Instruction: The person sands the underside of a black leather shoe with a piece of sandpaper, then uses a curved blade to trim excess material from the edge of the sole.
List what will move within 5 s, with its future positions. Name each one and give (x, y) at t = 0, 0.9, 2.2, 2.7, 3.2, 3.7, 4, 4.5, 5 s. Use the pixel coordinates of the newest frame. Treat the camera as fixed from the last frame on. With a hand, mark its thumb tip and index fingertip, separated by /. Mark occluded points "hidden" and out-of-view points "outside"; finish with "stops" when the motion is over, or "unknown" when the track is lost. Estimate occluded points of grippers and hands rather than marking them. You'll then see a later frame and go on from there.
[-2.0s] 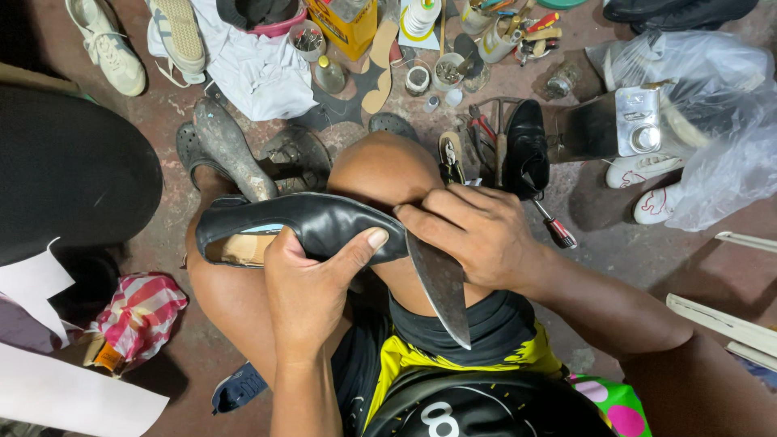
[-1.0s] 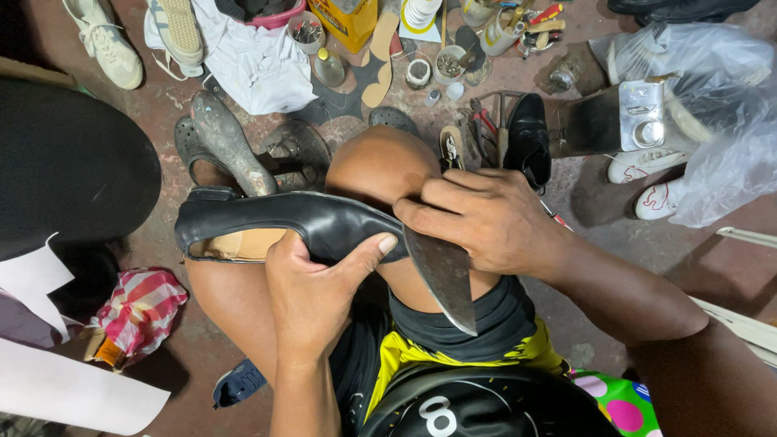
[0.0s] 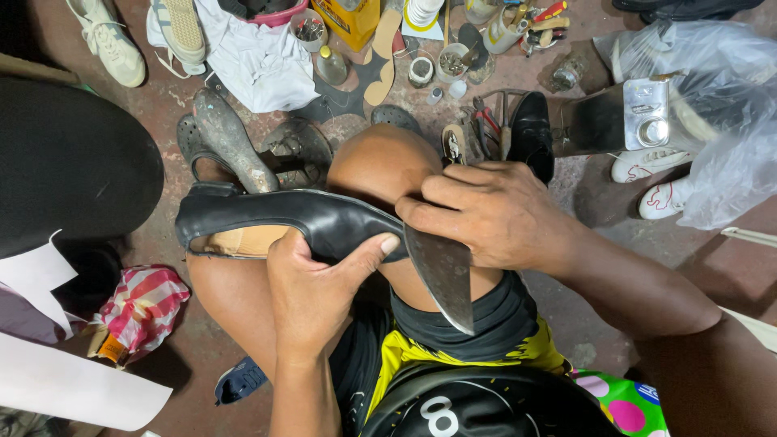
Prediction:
black leather low-heeled shoe: (297, 222) (257, 266) (275, 236) (270, 247) (267, 246) (268, 243) (269, 241) (271, 244) (267, 238)
curved steel blade knife: (442, 273) (504, 143) hidden (395, 201) stops
red and cream sandpaper piece: hidden (457, 234) (477, 164) (381, 233) (366, 224) (359, 219) (354, 213) (360, 210) (351, 211)
left hand: (390, 240)/(372, 234) (273, 299)/(257, 267) (334, 245)/(317, 236) (342, 250)/(330, 247) stops
right hand: (429, 237)/(400, 202) (488, 169)/(509, 148) (468, 161)/(461, 150) (367, 246)/(356, 229) (351, 238)/(343, 215) (351, 241)/(338, 216) (350, 235)/(341, 214) (344, 227)/(338, 210) (350, 238)/(341, 217)

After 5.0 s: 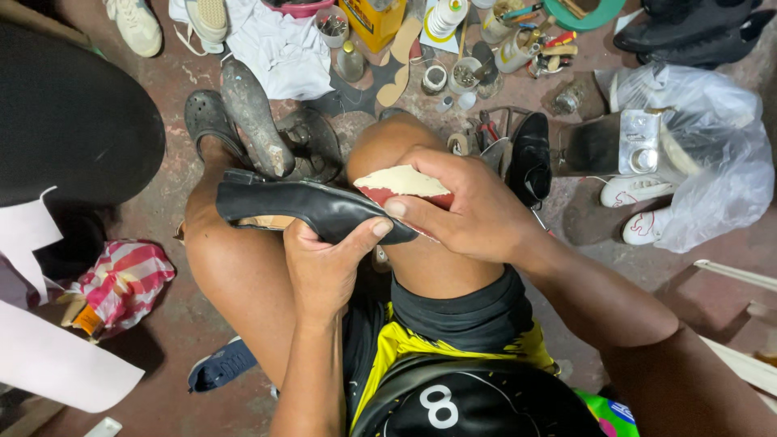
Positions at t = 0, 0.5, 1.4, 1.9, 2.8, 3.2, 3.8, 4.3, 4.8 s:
red and cream sandpaper piece: (403, 188) (404, 162) (410, 182) (415, 192) (413, 187) (394, 179) (426, 160) (424, 175) (422, 171)
left hand: (383, 226)/(373, 218) (381, 222)/(371, 215) (373, 208)/(361, 203) (375, 212)/(363, 207) (391, 223)/(381, 219) (385, 220)/(375, 214) (375, 223)/(362, 217) (386, 226)/(379, 221) (396, 234)/(385, 225)
right hand: (398, 214)/(389, 195) (392, 182)/(385, 155) (402, 206)/(396, 182) (393, 200)/(388, 183) (397, 205)/(397, 188) (386, 201)/(381, 181) (403, 212)/(400, 144) (407, 224)/(401, 177) (409, 215)/(407, 178)

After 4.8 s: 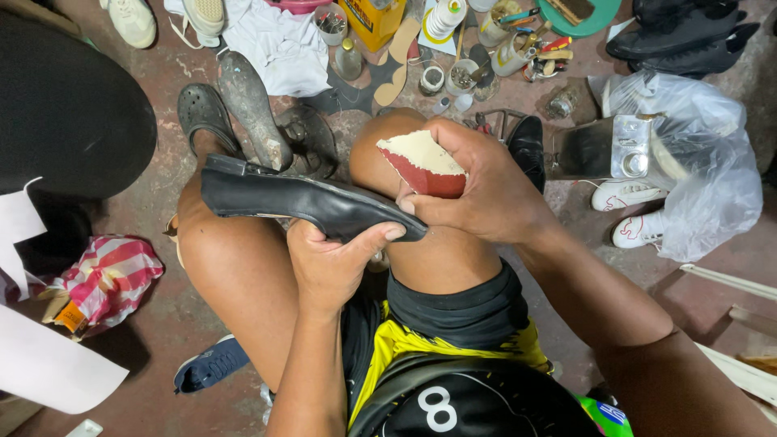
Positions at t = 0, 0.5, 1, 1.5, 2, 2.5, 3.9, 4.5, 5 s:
red and cream sandpaper piece: (424, 164) (427, 172) (420, 193) (411, 184) (418, 193) (405, 188) (415, 198) (412, 174) (410, 190)
left hand: (396, 227)/(385, 219) (388, 223)/(377, 215) (390, 225)/(379, 215) (392, 224)/(379, 214) (384, 223)/(371, 213) stops
right hand: (410, 208)/(409, 171) (414, 223)/(402, 173) (411, 212)/(409, 193) (402, 211)/(410, 190) (396, 210)/(402, 193) (400, 213)/(398, 192) (396, 210)/(407, 194) (403, 194)/(415, 176) (397, 209)/(393, 189)

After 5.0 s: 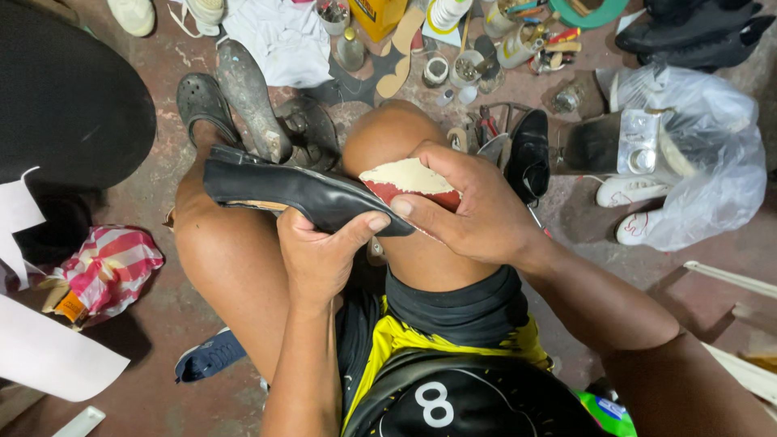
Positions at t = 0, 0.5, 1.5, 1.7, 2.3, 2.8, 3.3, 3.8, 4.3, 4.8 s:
black leather low-heeled shoe: (306, 192) (301, 188) (310, 187) (308, 187) (303, 194) (298, 194) (300, 194) (301, 195) (322, 193) (350, 212)
red and cream sandpaper piece: (410, 183) (407, 183) (421, 151) (413, 159) (412, 159) (411, 184) (419, 193) (398, 173) (445, 153) (432, 159)
left hand: (381, 216)/(368, 205) (382, 215)/(368, 205) (375, 211)/(363, 205) (375, 210)/(363, 204) (388, 217)/(375, 207) (388, 218)/(375, 208) (387, 218)/(373, 206) (385, 217)/(372, 208) (355, 203)/(343, 194) (354, 193)/(354, 191)
right hand: (397, 203)/(394, 182) (393, 201)/(395, 176) (396, 207)/(404, 144) (392, 209)/(405, 158) (392, 202)/(410, 160) (406, 206)/(412, 196) (399, 202)/(407, 185) (392, 190)/(403, 168) (442, 177)/(430, 131) (406, 209)/(404, 140)

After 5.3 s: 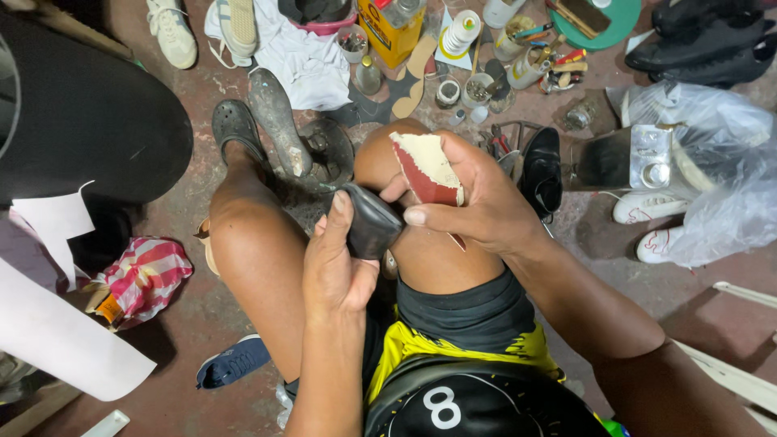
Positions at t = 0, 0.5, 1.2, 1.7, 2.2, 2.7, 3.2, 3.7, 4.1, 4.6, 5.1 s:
black leather low-heeled shoe: (368, 221) (364, 223) (356, 230) (353, 231) (351, 231) (347, 230) (341, 235) (345, 253) (330, 251) (357, 283) (378, 278)
red and cream sandpaper piece: (427, 170) (404, 181) (389, 193) (369, 200) (361, 191) (356, 188) (387, 186) (355, 192) (341, 179) (384, 187) (402, 194)
left hand: (338, 198)/(352, 195) (348, 205)/(354, 198) (316, 202)/(337, 195) (310, 199)/(332, 186) (311, 201)/(334, 186) (305, 201)/(330, 188) (299, 210)/(320, 200) (297, 243)/(329, 213) (351, 276)/(246, 250) (380, 265)/(312, 188) (409, 274)/(342, 203)
right hand: (411, 217)/(402, 158) (396, 200)/(394, 185) (380, 202)/(376, 180) (353, 210)/(346, 185) (353, 201)/(338, 174) (348, 198)/(342, 175) (364, 210)/(358, 169) (346, 237)/(325, 186) (331, 216)/(314, 172) (366, 225)/(361, 179) (380, 232)/(384, 188)

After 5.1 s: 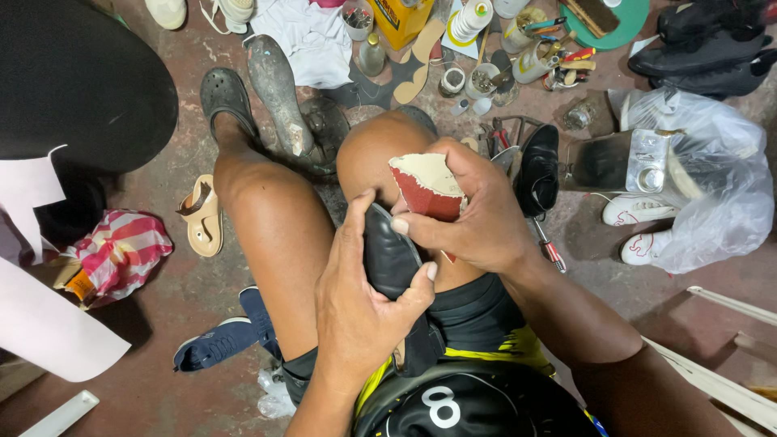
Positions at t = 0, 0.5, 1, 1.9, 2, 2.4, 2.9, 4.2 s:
black leather low-heeled shoe: (398, 273) (400, 268) (381, 304) (417, 264) (415, 270) (424, 283) (434, 305) (429, 317)
curved steel blade knife: (505, 163) (505, 163) (505, 173) (505, 180) (509, 181) (526, 159) (490, 288) (490, 244)
red and cream sandpaper piece: (427, 187) (430, 188) (501, 189) hidden hidden hidden hidden hidden
left hand: (429, 271)/(365, 191) (436, 269)/(365, 193) (379, 272)/(332, 210) (409, 231)/(382, 201) (407, 237)/(381, 210) (412, 244)/(390, 213) (422, 243)/(405, 214) (412, 255)/(400, 222)
right hand: (401, 225)/(409, 179) (405, 225)/(405, 179) (499, 177)/(496, 169) (493, 201)/(516, 180) (497, 198)/(521, 175) (510, 180)/(515, 170) (453, 250)/(440, 218) (448, 262)/(435, 222)

